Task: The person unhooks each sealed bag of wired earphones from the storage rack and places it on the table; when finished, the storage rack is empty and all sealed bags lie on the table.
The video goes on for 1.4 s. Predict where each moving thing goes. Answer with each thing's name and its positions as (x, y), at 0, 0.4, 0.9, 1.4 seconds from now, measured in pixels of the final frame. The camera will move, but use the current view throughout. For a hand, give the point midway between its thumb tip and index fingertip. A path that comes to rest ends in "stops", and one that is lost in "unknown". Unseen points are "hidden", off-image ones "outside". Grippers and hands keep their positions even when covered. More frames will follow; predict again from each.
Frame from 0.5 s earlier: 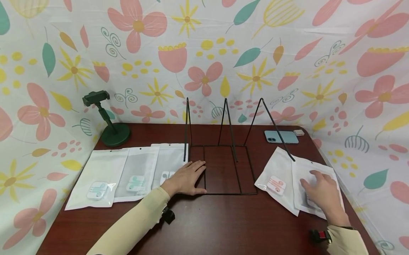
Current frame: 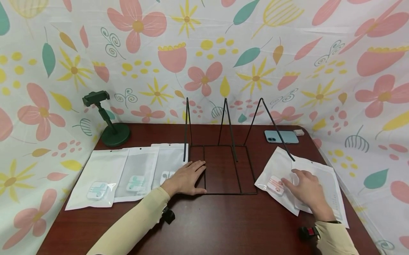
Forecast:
white sealed bag of black earphones: (318, 190) (318, 188) (314, 181) hidden
right hand: (294, 176) (290, 178) (283, 176) unknown

